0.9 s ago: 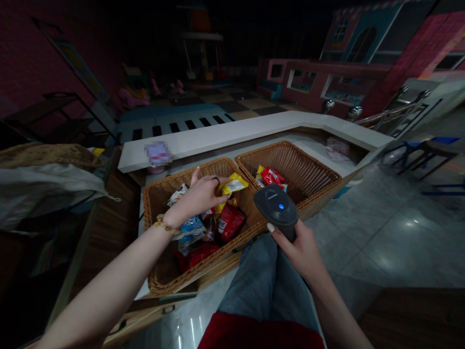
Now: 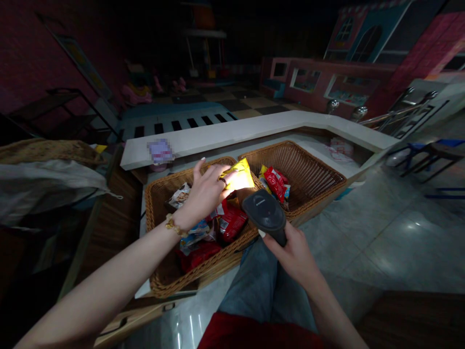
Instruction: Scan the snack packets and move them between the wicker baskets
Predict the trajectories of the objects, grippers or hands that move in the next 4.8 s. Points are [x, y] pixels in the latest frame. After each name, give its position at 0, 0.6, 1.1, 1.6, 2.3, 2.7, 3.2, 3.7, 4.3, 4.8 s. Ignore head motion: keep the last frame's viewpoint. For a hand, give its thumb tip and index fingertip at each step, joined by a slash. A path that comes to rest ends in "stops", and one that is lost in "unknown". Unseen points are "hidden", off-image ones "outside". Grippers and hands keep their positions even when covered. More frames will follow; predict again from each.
black handheld barcode scanner: [264, 212] [277, 209] [278, 208] [276, 209] [260, 217] [258, 216] [262, 215] [278, 211] [279, 208] [279, 208]
yellow snack packet: [240, 176] [272, 168] [295, 191] stops
red snack packet: [220, 207] [220, 207] [220, 207] [220, 207] [233, 182] [231, 181] [237, 178] [258, 176] stops
left hand: [230, 186]/[237, 174] [251, 175]/[269, 162] [215, 209]/[217, 189] [214, 218]/[208, 205] [234, 192]/[228, 174] [231, 189]/[225, 174] [237, 188]/[231, 169] [255, 183]/[258, 165] [257, 190]/[257, 164] [255, 193]/[257, 163]
right hand: [266, 234]/[264, 229] [276, 232]/[274, 226] [275, 232]/[274, 226] [273, 233]/[272, 226] [264, 239]/[261, 231] [262, 239]/[260, 234] [265, 236]/[263, 231] [277, 234]/[275, 228] [278, 228]/[277, 225] [278, 229]/[278, 224]

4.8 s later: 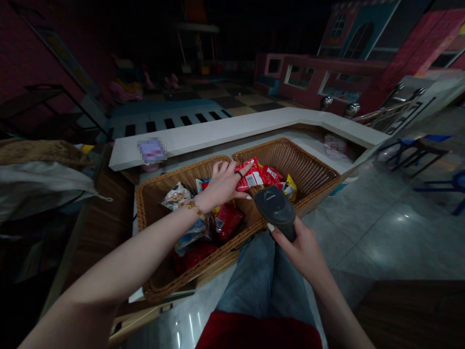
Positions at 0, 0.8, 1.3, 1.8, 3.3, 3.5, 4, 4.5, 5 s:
black handheld barcode scanner: [275, 207] [286, 205] [278, 206] [274, 207] [262, 209] [264, 209] [276, 209] stops
red snack packet: [250, 175] [272, 182] stops
red snack packet: [220, 189] [220, 189] [224, 190] [225, 197] [229, 172] [231, 172] [255, 161] stops
left hand: [251, 192]/[252, 162] [235, 172]/[238, 147] [218, 194]/[215, 192] [221, 208]/[224, 199] [223, 190]/[231, 174] [222, 189]/[235, 169] [247, 175]/[259, 153] [174, 205]/[202, 203] [183, 223]/[209, 220]
right hand: [274, 228]/[273, 223] [281, 227]/[281, 223] [275, 229]/[274, 224] [270, 229]/[271, 225] [262, 231]/[259, 222] [263, 232]/[260, 222] [275, 231]/[273, 225] [270, 233]/[269, 227] [273, 234]/[273, 229]

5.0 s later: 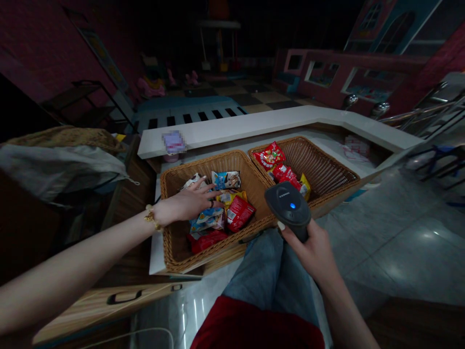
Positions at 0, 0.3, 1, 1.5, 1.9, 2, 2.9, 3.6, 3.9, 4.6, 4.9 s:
black handheld barcode scanner: [288, 205] [289, 205] [285, 206] [285, 208] [278, 208] [273, 210] [285, 207] [289, 206] [287, 206] [281, 207] [280, 207]
blue snack packet: [206, 213] [220, 199] [224, 205] [224, 203] [246, 172] [244, 172] [253, 170] [300, 169] stops
blue snack packet: [226, 180] [226, 180] [226, 180] [226, 180] [226, 180] [226, 180] [226, 180] [226, 180] [226, 180] [232, 188] [234, 189]
left hand: [198, 209]/[221, 209] [211, 207]/[229, 188] [210, 213]/[226, 196] [209, 212]/[227, 201] [232, 186]/[247, 165] [233, 186]/[249, 165] [242, 182]/[260, 161] [231, 174]/[241, 159] [220, 189]/[223, 181] [225, 186]/[228, 184] [225, 198]/[229, 192]
right hand: [284, 227]/[284, 222] [285, 227]/[285, 222] [283, 228]/[281, 220] [284, 230]/[282, 223] [277, 230]/[275, 221] [274, 231]/[272, 222] [283, 229]/[282, 224] [286, 227]/[285, 223] [285, 227]/[284, 224] [279, 227]/[278, 221] [278, 227]/[276, 222]

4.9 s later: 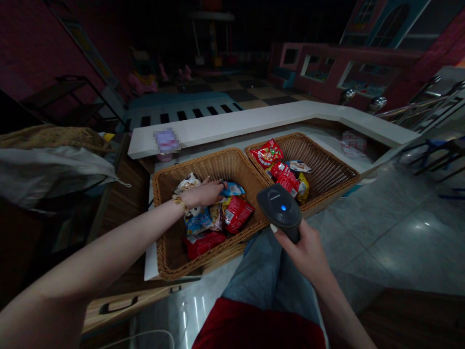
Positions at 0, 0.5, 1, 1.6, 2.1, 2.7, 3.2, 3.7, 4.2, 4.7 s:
black handheld barcode scanner: [279, 207] [277, 207] [269, 208] [274, 210] [289, 209] [282, 208] [277, 207] [262, 213] [262, 212] [273, 210]
blue snack packet: [231, 189] [231, 189] [238, 167] [240, 167] [298, 172] stops
red snack packet: [238, 214] [238, 214] [238, 214] [238, 214] [238, 214] [238, 214] [237, 182] [233, 171] [234, 172] [251, 141]
left hand: [222, 198]/[226, 192] [222, 194]/[229, 182] [225, 179]/[236, 164] [230, 178]/[239, 162] [260, 165]/[266, 142] [233, 206]/[235, 201] [229, 178]/[221, 173] [226, 167]/[214, 162] [226, 166]/[216, 163] [236, 137]/[230, 138]
right hand: [277, 229]/[276, 223] [276, 230]/[275, 225] [269, 230]/[266, 221] [274, 233]/[272, 226] [284, 233]/[283, 227] [278, 231]/[277, 226] [274, 231]/[272, 224] [263, 235]/[261, 229] [264, 235]/[260, 229] [272, 232]/[270, 227]

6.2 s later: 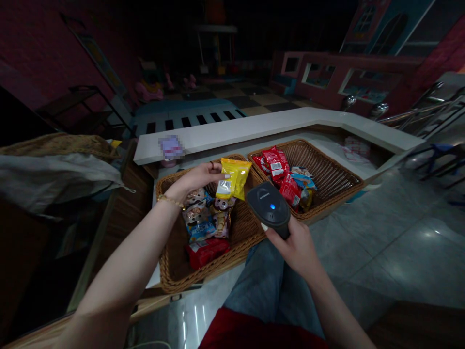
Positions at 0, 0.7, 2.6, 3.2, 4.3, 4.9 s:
yellow snack packet: [233, 179] [234, 162] [294, 169] stops
blue snack packet: [196, 199] hidden [198, 198] [223, 210] [226, 211] [228, 172]
left hand: [230, 182]/[230, 177] [235, 166]/[228, 159] [196, 195]/[203, 203] [218, 219]/[224, 209] [229, 210]/[228, 196] [228, 171]/[215, 165]
right hand: [268, 225]/[266, 218] [265, 226]/[266, 224] [266, 229]/[268, 228] stops

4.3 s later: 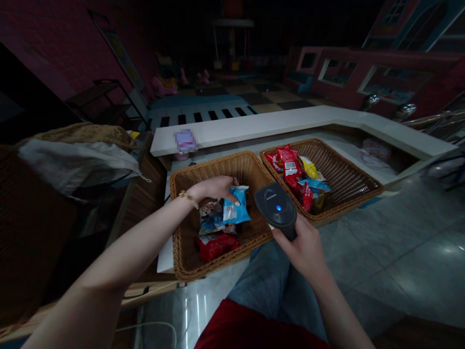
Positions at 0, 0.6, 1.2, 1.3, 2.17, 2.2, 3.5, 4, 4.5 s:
blue snack packet: [235, 206] [241, 167] [242, 164] [242, 165] [313, 165] [316, 170] [320, 192] stops
blue snack packet: [211, 218] [211, 218] [211, 218] [211, 218] [211, 218] [211, 218] hidden [238, 179] [243, 170]
left hand: [238, 205]/[238, 191] [240, 166]/[227, 159] [239, 165]/[229, 156] [239, 166]/[229, 156] [298, 147]/[295, 144] [301, 147]/[298, 144] [219, 209]/[217, 209] [227, 166]/[224, 167] [222, 159]/[220, 158]

